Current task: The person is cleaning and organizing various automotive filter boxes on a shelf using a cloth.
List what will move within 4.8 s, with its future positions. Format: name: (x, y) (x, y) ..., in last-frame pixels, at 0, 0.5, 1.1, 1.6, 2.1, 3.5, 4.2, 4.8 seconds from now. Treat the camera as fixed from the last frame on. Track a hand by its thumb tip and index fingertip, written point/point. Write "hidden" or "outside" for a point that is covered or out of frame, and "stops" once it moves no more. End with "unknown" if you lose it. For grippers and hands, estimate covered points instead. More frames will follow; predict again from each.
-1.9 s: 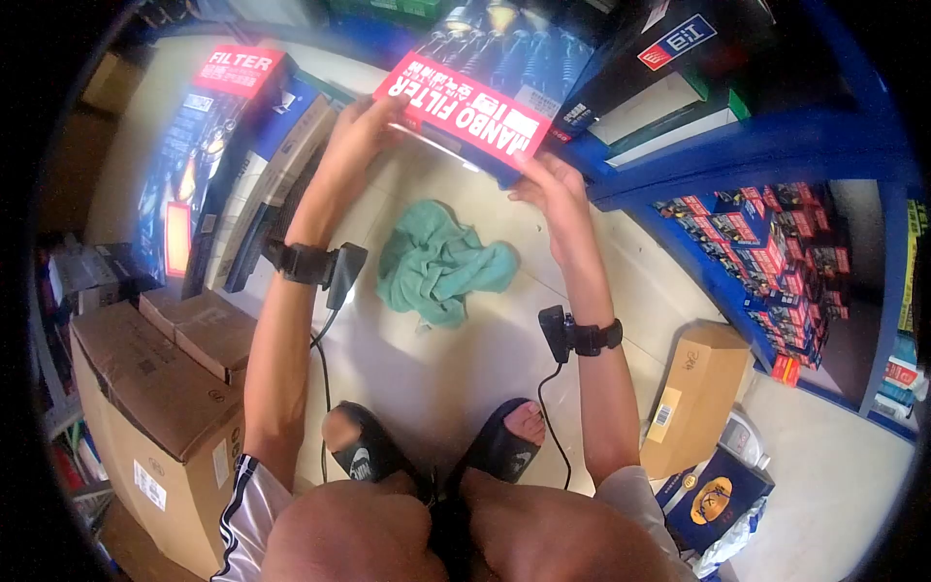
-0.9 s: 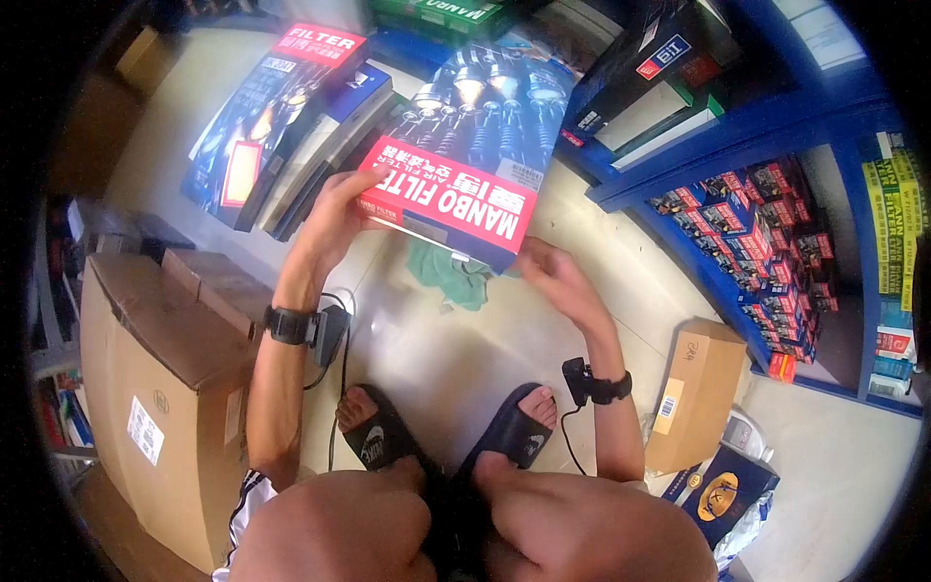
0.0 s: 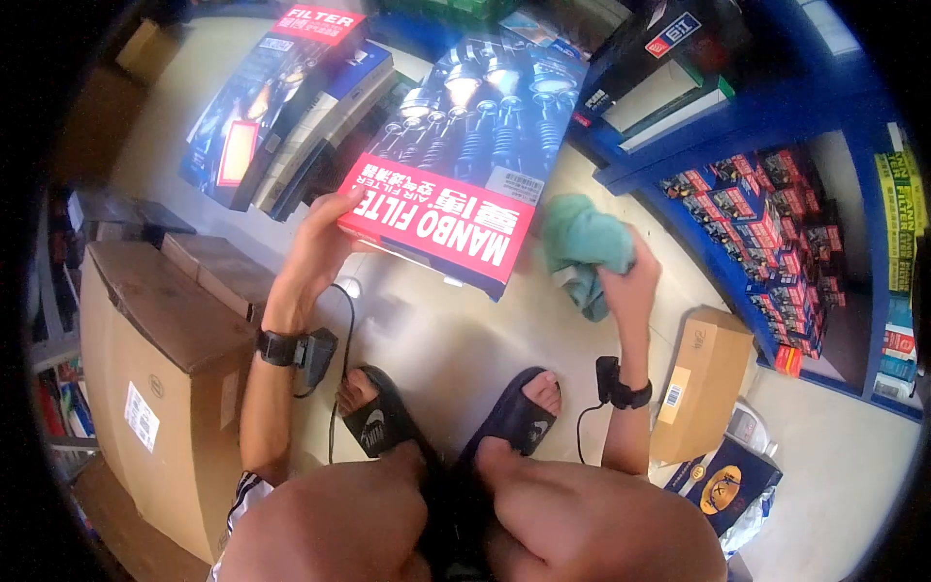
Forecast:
blue and red Manbo air filter box: (468, 157) (458, 213) (467, 200) (460, 211) (465, 211) (465, 214) (471, 209) (458, 216)
mint green cleaning cloth: (585, 247) (547, 220) (458, 261) (507, 172) (487, 216) (478, 188) (440, 261) (498, 137)
left hand: (355, 185)/(383, 195) (384, 257)/(388, 242) (403, 277)/(392, 229) (406, 292)/(393, 237) (410, 289)/(393, 235) (388, 295)/(399, 233) (392, 297)/(397, 232) (397, 298)/(401, 231)
right hand: (598, 254)/(607, 221) (558, 256)/(573, 206) (459, 314)/(435, 283) (508, 200)/(501, 166) (487, 258)/(476, 221) (485, 208)/(479, 180) (448, 307)/(425, 280) (492, 153)/(487, 125)

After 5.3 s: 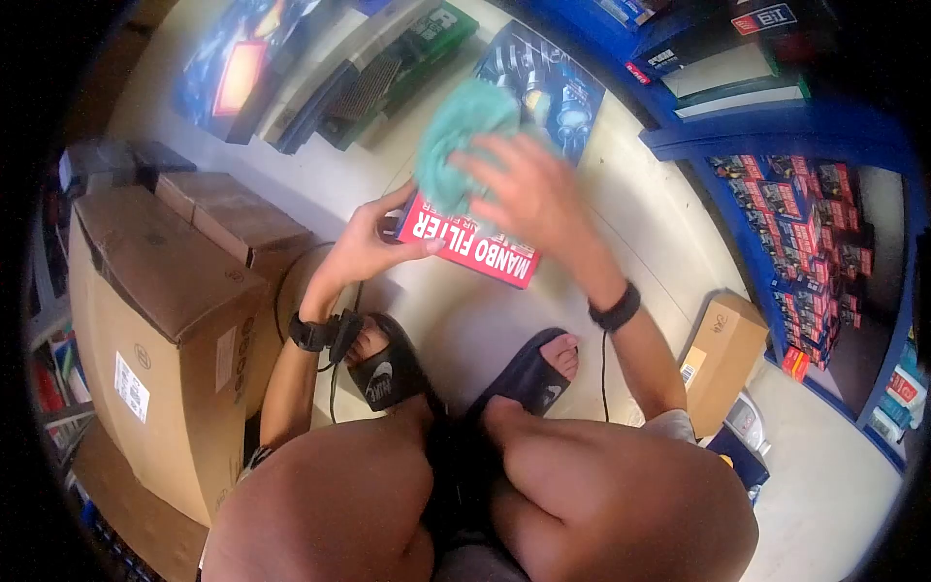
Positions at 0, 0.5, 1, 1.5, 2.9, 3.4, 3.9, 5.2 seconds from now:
blue and red Manbo air filter box: (503, 153) (501, 150) (499, 154) (509, 149) (502, 144) (508, 134) (497, 147) (506, 143)
mint green cleaning cloth: (465, 143) (472, 127) (538, 48) (462, 207) (502, 182) (420, 171) (602, 94) (605, 88)
left hand: (437, 242)/(428, 185) (429, 244)/(428, 180) (430, 249)/(424, 168) (400, 217)/(421, 195) (403, 221)/(389, 150) (403, 223)/(386, 179) (405, 227)/(392, 170) (399, 224)/(398, 160)
right hand: (477, 189)/(460, 152) (477, 164)/(462, 125) (537, 56)/(535, 29) (450, 259)/(426, 226) (509, 247)/(507, 200) (434, 211)/(422, 167) (614, 117)/(612, 79) (591, 119)/(597, 85)

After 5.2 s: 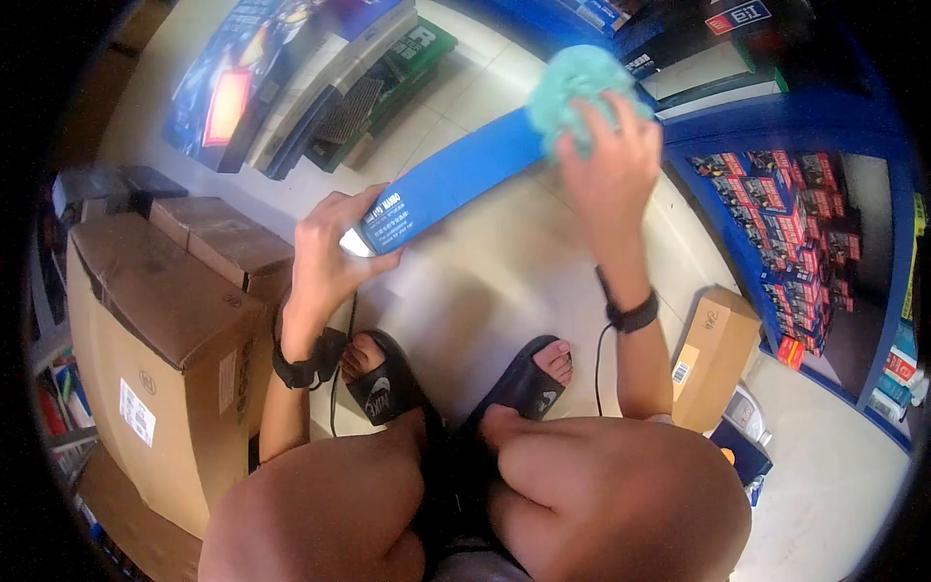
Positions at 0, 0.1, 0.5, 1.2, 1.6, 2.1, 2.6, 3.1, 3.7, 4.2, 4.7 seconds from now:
blue and red Manbo air filter box: (487, 160) (487, 159) (504, 142) (493, 165) (497, 192) (497, 197) (501, 191) (483, 184) (479, 164) (465, 172) (472, 164)
mint green cleaning cloth: (582, 99) (602, 87) (470, 159) (598, 99) (614, 127) (619, 141) (635, 155) (632, 167) (457, 223) (561, 129) (458, 204)
left hand: (388, 244)/(384, 182) (389, 245)/(384, 181) (391, 250)/(386, 185) (398, 254)/(385, 192) (365, 208)/(390, 219) (376, 217)/(400, 225) (380, 213)/(404, 219) (401, 234)/(389, 210) (399, 224)/(372, 198) (409, 231)/(383, 205) (398, 231)/(374, 204)
right hand: (570, 130)/(574, 97) (592, 112)/(599, 86) (455, 230)/(458, 184) (577, 129)/(587, 98) (596, 157)/(612, 130) (603, 169)/(621, 144) (620, 186)/(640, 164) (625, 199)/(645, 178) (453, 282)/(439, 245) (564, 157)/(562, 128) (428, 262)/(420, 233)

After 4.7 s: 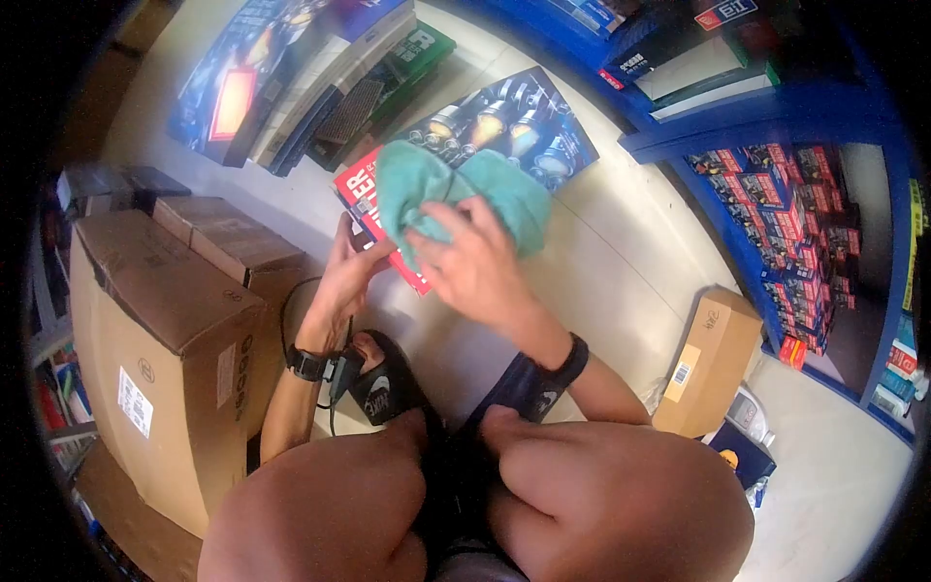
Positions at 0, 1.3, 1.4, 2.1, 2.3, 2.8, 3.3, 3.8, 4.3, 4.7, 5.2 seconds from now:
blue and red Manbo air filter box: (468, 163) (472, 168) (469, 169) (462, 178) (470, 176) (463, 173) (456, 171) (480, 200) (471, 214) stops
mint green cleaning cloth: (454, 201) (434, 192) (434, 187) (462, 149) (430, 160) (565, 107) (560, 104) (424, 172) (548, 127) (521, 153) (510, 164)
left hand: (396, 229)/(373, 203) (393, 233)/(364, 190) (393, 234)/(363, 189) (401, 234)/(370, 188) (402, 240)/(368, 185) (398, 236)/(364, 189) (378, 191)/(341, 169) (394, 236)/(357, 193) (399, 242)/(364, 211) (397, 245)/(369, 214) (404, 246)/(375, 223)
right hand: (425, 258)/(417, 230) (410, 249)/(386, 231) (410, 246)/(386, 228) (447, 201)/(414, 181) (405, 211)/(374, 194) (552, 112)/(540, 95) (551, 112)/(535, 91) (374, 218)/(354, 203) (525, 128)/(507, 116) (471, 163)/(451, 150) (461, 170)/(445, 158)

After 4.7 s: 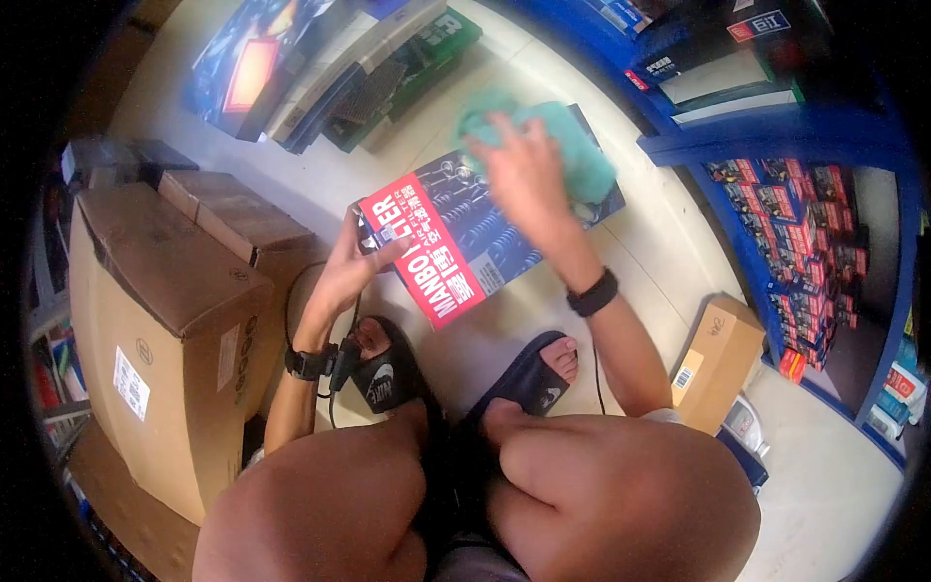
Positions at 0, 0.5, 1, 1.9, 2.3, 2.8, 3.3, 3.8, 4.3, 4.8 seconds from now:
blue and red Manbo air filter box: (487, 211) (487, 208) (481, 212) (479, 146) (469, 147) (488, 132) (480, 146) (495, 137) (488, 152) (508, 176)
mint green cleaning cloth: (541, 148) (530, 158) (590, 125) (590, 100) (529, 108) (455, 139) (582, 89) (485, 131) (619, 90) (640, 122)
left hand: (410, 235)/(381, 201) (416, 236)/(387, 210) (404, 229)/(371, 198) (400, 223)/(345, 169) (403, 217)/(361, 171) (396, 218)/(359, 177) (405, 217)/(363, 179) (410, 223)/(368, 182) (358, 233)/(360, 191) (371, 203)/(400, 215)
right hand: (490, 155)/(470, 140) (479, 161)/(463, 148) (584, 129)/(567, 101) (593, 125)/(574, 83) (512, 152)/(498, 123) (436, 187)/(423, 164) (567, 114)/(557, 89) (454, 171)/(458, 155) (614, 117)/(605, 81) (628, 146)/(626, 112)

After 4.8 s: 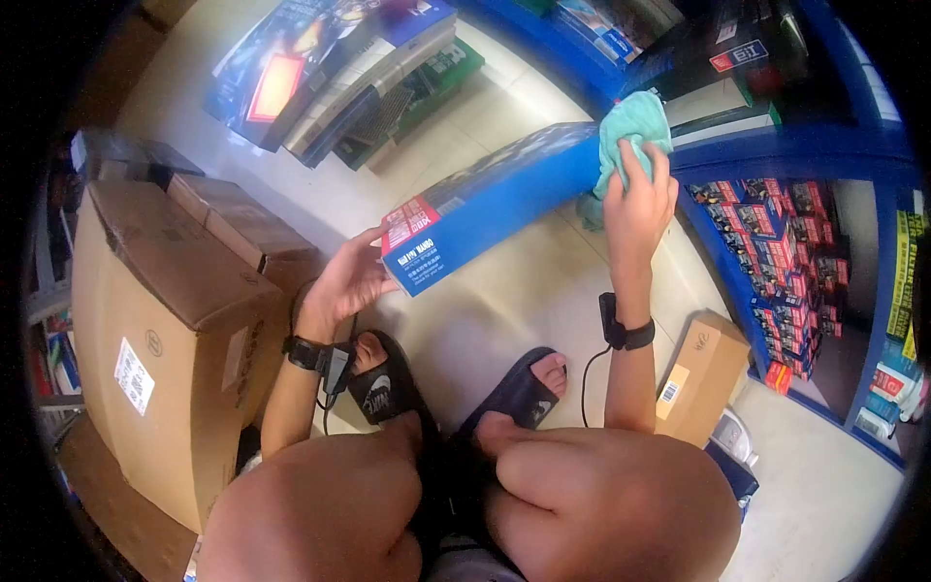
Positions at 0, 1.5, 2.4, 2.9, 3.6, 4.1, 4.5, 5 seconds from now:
blue and red Manbo air filter box: (509, 196) (471, 201) (468, 206) (452, 221) (509, 118) (549, 133) (537, 128) (534, 136)
mint green cleaning cloth: (630, 148) (563, 166) (572, 160) (501, 190) (546, 223) (662, 169) (540, 102) (609, 70)
left hand: (381, 216)/(405, 230) (402, 244)/(385, 217) (400, 243)/(382, 212) (373, 242)/(349, 203) (512, 280)/(454, 84) (509, 217)/(454, 110) (468, 213)/(423, 121) (478, 204)/(441, 101)
right hand: (618, 171)/(618, 139) (550, 182)/(535, 165) (564, 148)/(552, 128) (505, 210)/(485, 181) (547, 199)/(571, 155) (642, 203)/(672, 161) (515, 206)/(499, 161) (598, 151)/(565, 108)

